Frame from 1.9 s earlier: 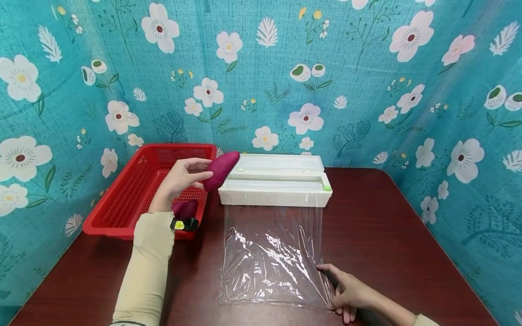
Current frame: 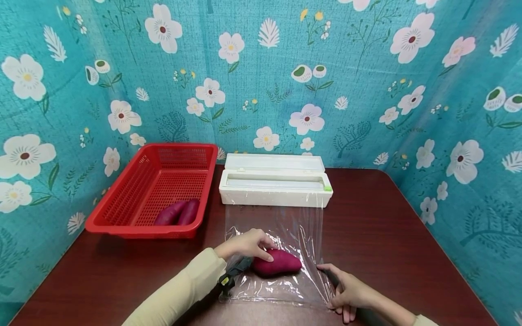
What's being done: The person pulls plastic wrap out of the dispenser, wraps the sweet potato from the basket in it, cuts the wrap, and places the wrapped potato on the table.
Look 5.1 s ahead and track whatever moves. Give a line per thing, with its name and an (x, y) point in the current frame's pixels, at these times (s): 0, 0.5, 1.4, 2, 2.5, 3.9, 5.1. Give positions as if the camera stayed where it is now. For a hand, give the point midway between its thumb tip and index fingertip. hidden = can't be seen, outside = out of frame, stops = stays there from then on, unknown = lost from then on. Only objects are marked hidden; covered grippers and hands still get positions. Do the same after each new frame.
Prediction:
left hand: (279, 258) (279, 255) (249, 262) (233, 297) (231, 295) (229, 285) (238, 264)
right hand: (326, 287) (326, 287) (330, 285) (333, 294) (337, 301) (340, 296) (335, 269)

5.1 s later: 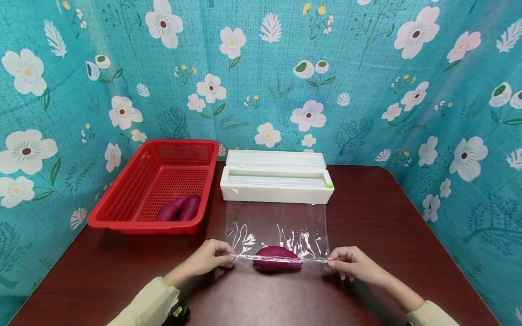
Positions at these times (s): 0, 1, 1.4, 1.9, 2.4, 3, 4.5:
purple sweet potato: (277, 258) (276, 251) (276, 251) (277, 245) (279, 240) (280, 231) (278, 215)
sheet of clear plastic wrap: (277, 237) (278, 234) (278, 233) (279, 229) (278, 225) (279, 219) (278, 210)
left hand: (239, 260) (242, 248) (247, 260) (247, 246) (247, 241) (251, 222) (261, 215)
right hand: (335, 266) (323, 254) (318, 263) (319, 253) (322, 243) (315, 229) (306, 217)

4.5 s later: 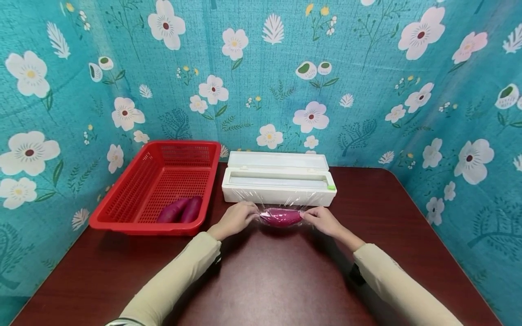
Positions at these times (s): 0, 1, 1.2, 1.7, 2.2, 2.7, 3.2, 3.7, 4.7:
purple sweet potato: (280, 217) (280, 211) stops
left hand: (263, 217) (268, 208) (268, 208) (268, 209) (270, 208) (271, 208) (269, 206) (263, 204) (296, 194)
right hand: (308, 220) (302, 212) (300, 213) (302, 214) (303, 212) (302, 212) (308, 208) (328, 198) (327, 193)

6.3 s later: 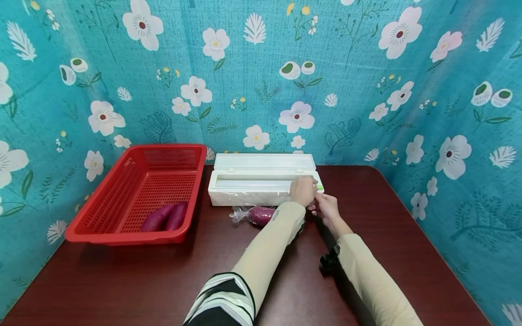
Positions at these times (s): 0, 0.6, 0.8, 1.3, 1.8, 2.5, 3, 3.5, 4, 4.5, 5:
sheet of clear plastic wrap: (256, 214) (256, 214) (255, 214) (256, 214) (254, 214) (287, 215) (284, 215) (275, 213) stops
green slide cutter tab: (319, 187) (318, 188) (318, 189) (316, 189) (310, 190) (300, 188) (296, 187) (280, 187) (273, 188) (271, 188) (268, 187)
left hand: (322, 184) (316, 188) (316, 188) (315, 188) (307, 189) (298, 187) (293, 187) (283, 187) (276, 187) stops

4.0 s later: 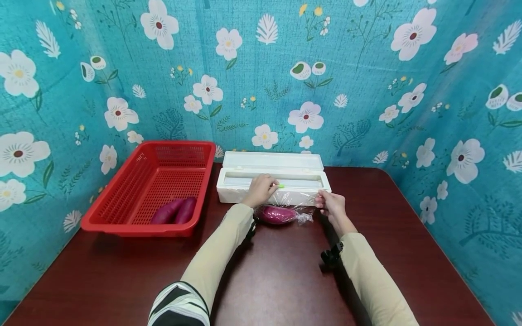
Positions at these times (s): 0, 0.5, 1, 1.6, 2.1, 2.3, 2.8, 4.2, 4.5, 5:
green slide cutter tab: (281, 187) (279, 186) (275, 186) (269, 186) (254, 185) (244, 185) (239, 187) hidden hidden (222, 184)
left hand: (283, 186) (281, 186) (284, 186) (278, 187) (262, 184) (252, 183) (248, 185) (236, 179) (248, 186) (259, 207)

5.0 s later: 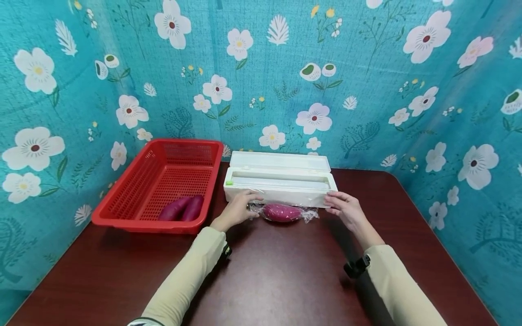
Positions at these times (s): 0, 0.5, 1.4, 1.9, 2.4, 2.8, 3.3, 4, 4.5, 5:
left hand: (266, 207) (269, 211) (270, 210) (272, 220) (274, 216) (273, 225) (275, 217) (273, 225) (270, 224) (275, 216)
right hand: (332, 196) (312, 214) (305, 219) (303, 220) (302, 222) (303, 225) (303, 216) (302, 224) (304, 225) (308, 217)

